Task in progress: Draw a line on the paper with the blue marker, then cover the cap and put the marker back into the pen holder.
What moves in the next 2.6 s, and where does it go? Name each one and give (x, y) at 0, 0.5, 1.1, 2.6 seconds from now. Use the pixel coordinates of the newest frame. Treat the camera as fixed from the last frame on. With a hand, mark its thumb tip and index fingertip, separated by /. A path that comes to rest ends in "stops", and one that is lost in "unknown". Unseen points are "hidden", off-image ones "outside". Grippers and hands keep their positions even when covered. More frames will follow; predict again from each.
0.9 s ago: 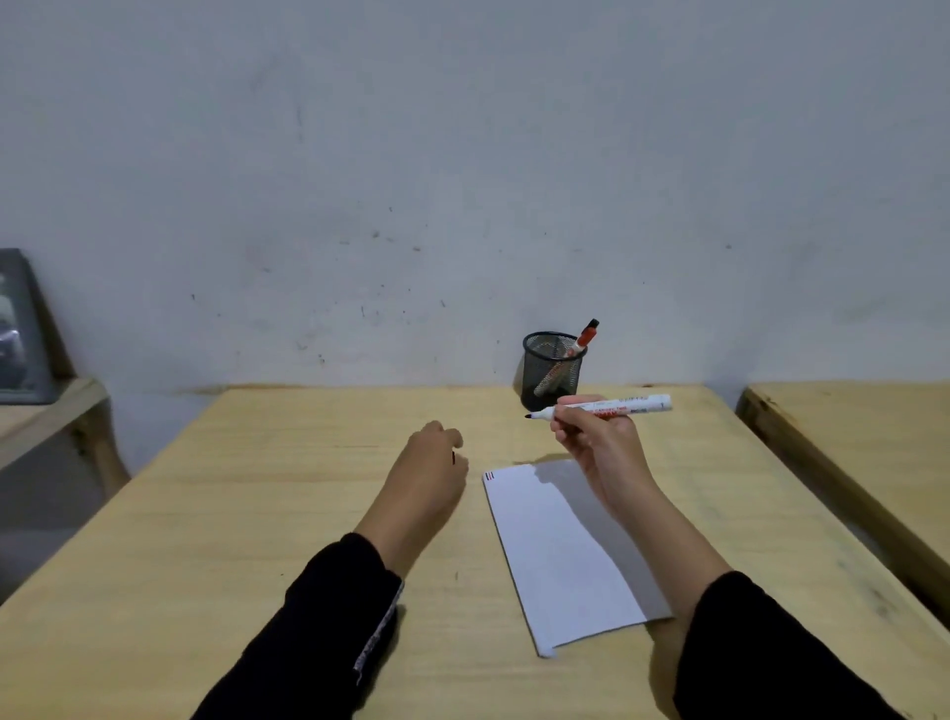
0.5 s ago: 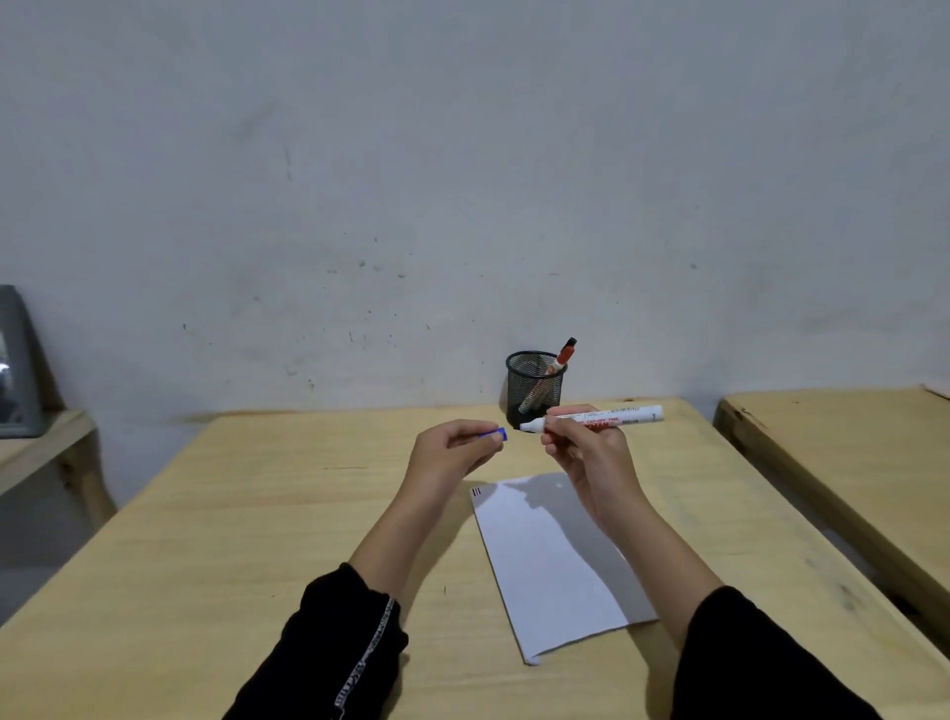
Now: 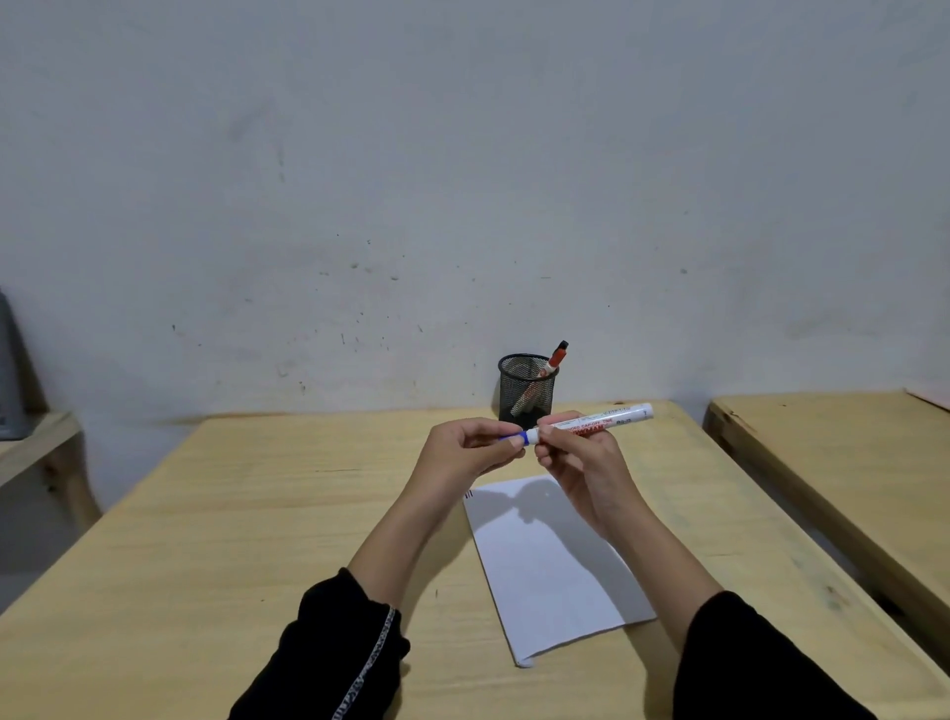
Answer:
white marker with blue ink: (586, 423) (564, 397) (555, 366) (542, 378)
blue marker cap: (518, 438) (499, 386) (557, 314) (554, 344)
left hand: (520, 443)/(522, 431) (499, 388)/(499, 376) (529, 319)/(527, 311) (520, 392)/(509, 383)
right hand: (537, 429)/(541, 424) (566, 398)/(557, 387) (548, 376)/(552, 367) (551, 368)/(555, 357)

